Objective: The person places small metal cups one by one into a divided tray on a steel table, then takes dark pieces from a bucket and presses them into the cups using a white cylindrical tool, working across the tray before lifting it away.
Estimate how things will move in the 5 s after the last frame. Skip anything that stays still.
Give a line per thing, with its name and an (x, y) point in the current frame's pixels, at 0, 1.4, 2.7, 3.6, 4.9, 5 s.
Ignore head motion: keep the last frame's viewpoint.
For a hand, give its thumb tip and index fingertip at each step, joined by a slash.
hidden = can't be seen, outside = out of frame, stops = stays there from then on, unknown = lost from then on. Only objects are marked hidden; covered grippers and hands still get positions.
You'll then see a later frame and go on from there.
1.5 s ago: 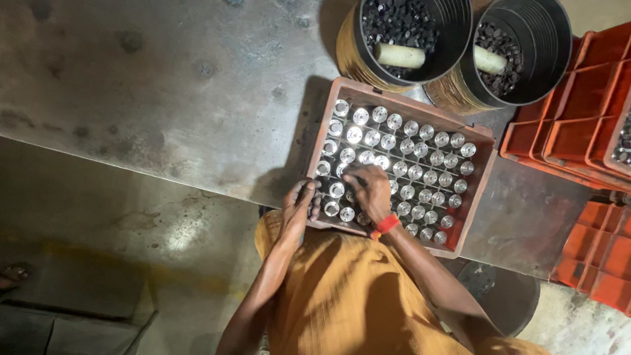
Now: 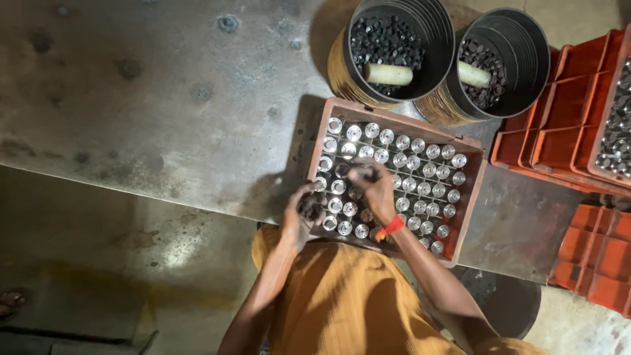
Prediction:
handful of small dark discs: (311, 206) (315, 208) (316, 229) (318, 215) (307, 214) (308, 212)
left hand: (303, 189)/(317, 186) (314, 191)/(322, 191) (317, 213)/(328, 208) (329, 207)/(327, 198) (286, 192)/(317, 181) (286, 190)/(318, 179)
right hand: (351, 175)/(354, 165) (353, 127)/(355, 122) (341, 222)/(343, 218) (345, 207)/(344, 197) (362, 169)/(367, 165) (361, 166)/(368, 161)

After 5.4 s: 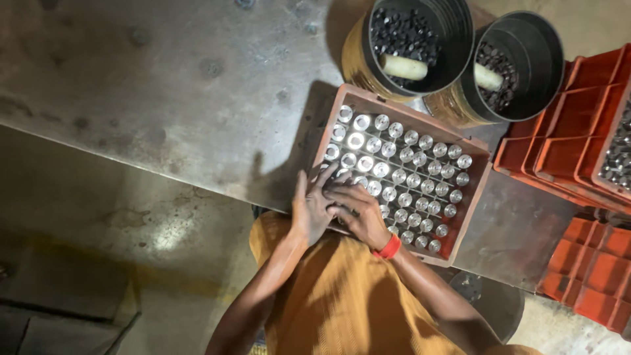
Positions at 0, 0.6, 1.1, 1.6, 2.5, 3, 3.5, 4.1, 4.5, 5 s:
handful of small dark discs: hidden hidden hidden hidden (501, 51) (368, 203) (320, 200) (295, 207) (318, 214) (309, 218)
left hand: (299, 174)/(336, 167) (278, 185)/(309, 174) (286, 185)/(264, 170) (269, 185)/(247, 178) (267, 175)/(245, 166) (310, 208)/(304, 191) (320, 182)/(330, 184) (298, 186)/(304, 184) (326, 199)/(330, 196) (316, 201)/(320, 200)
right hand: (332, 214)/(330, 197) (367, 145)/(372, 139) (491, 71)/(489, 70) (418, 98)/(419, 79) (501, 34)/(497, 31) (354, 199)/(354, 195) (347, 171)/(355, 163) (375, 122)/(378, 119) (336, 216)/(335, 204) (341, 221)/(345, 218)

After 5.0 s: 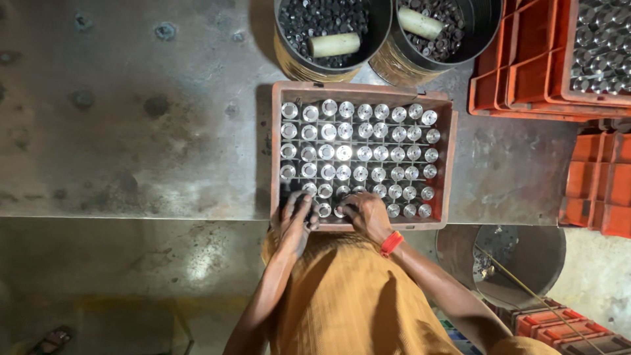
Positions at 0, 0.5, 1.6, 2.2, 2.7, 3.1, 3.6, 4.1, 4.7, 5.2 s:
handful of small dark discs: (307, 216) (322, 218) (322, 222) (313, 208) (311, 205) (310, 205) (322, 203) (311, 205) (318, 214) (289, 200)
left hand: (308, 198)/(313, 195) (323, 198)/(326, 200) (320, 205)/(327, 204) (310, 195)/(318, 192) (314, 189)/(320, 185) (305, 190)/(310, 187) (322, 188)/(321, 180) (309, 188)/(311, 185) (322, 201)/(322, 195) (300, 190)/(291, 183)
right hand: (340, 209)/(345, 205) (352, 195)/(354, 186) (344, 165)/(348, 162) (351, 167)/(354, 162) (346, 166)/(344, 161) (360, 138)/(363, 133) (339, 187)/(330, 177) (355, 105)/(359, 100) (358, 207)/(358, 198) (352, 213)/(356, 207)

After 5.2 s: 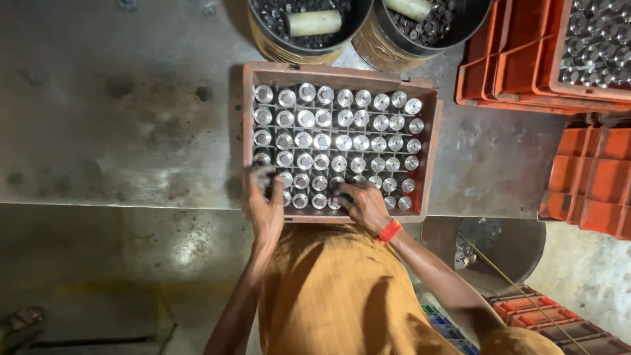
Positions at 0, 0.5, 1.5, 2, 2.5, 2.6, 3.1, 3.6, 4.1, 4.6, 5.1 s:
handful of small dark discs: hidden hidden hidden hidden (433, 28) (428, 55) (344, 193) (316, 191) (301, 196) (310, 197) (310, 195)
left hand: (281, 178)/(272, 170) (246, 128)/(226, 132) (235, 137)/(218, 149) (229, 137)/(217, 147) (235, 136)/(215, 129) (234, 134)/(214, 126) (296, 179)/(309, 178) (317, 180)/(332, 175) (287, 184)/(299, 181) (299, 179)/(311, 185) (306, 180)/(317, 186)
right hand: (335, 201)/(340, 196) (423, 45)/(424, 42) (386, 57)/(374, 39) unknown

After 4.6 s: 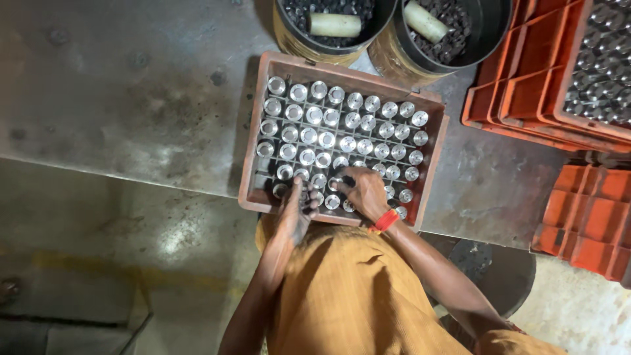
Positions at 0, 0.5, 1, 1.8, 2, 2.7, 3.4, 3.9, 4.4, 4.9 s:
handful of small dark discs: (307, 199) (306, 197) (305, 194) (301, 198) (317, 197) (302, 197) (294, 202) (319, 206) (311, 211) (331, 211)
left hand: (298, 180)/(309, 187) (305, 181)/(315, 189) (305, 175)/(311, 177) (303, 180)/(311, 183) (321, 187)/(323, 174) (305, 179)/(312, 175) (293, 183)/(302, 180) (328, 198)/(326, 184) (314, 193)/(322, 192) (338, 197)/(341, 194)
right hand: (334, 186)/(341, 176) (351, 174)/(356, 168) (341, 173)/(344, 163) (349, 143)/(357, 137) (335, 188)/(329, 179) (362, 112)/(364, 107) (362, 100)/(366, 94) (336, 197)/(329, 188) (349, 210)/(350, 206) (357, 208)/(358, 197)

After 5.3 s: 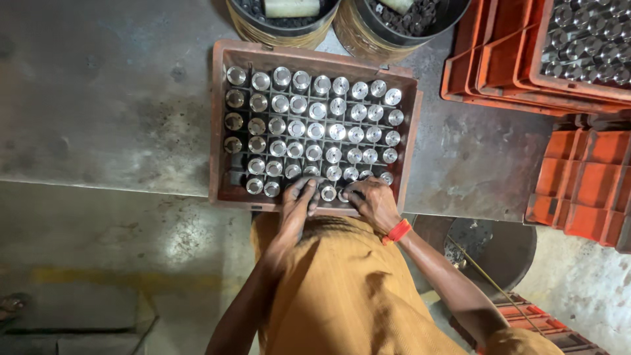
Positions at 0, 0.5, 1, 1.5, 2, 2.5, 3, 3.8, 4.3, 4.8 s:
handful of small dark discs: (310, 200) (328, 202) (328, 204) (324, 201) (329, 206) hidden hidden hidden hidden hidden
left hand: (315, 182)/(322, 180) (332, 189)/(338, 182) (339, 192)/(341, 180) (316, 173)/(341, 171) (312, 181)/(340, 173) (302, 176)/(325, 167) (274, 167)/(262, 156) (263, 177)/(253, 178) (269, 170)/(259, 180) (270, 169)/(263, 174)
right hand: (348, 196)/(349, 193) (365, 195)/(366, 187) (360, 193)/(360, 184) (383, 208)/(378, 200) (388, 197)/(374, 185) (345, 185)/(342, 174) (334, 180)/(338, 175) unknown

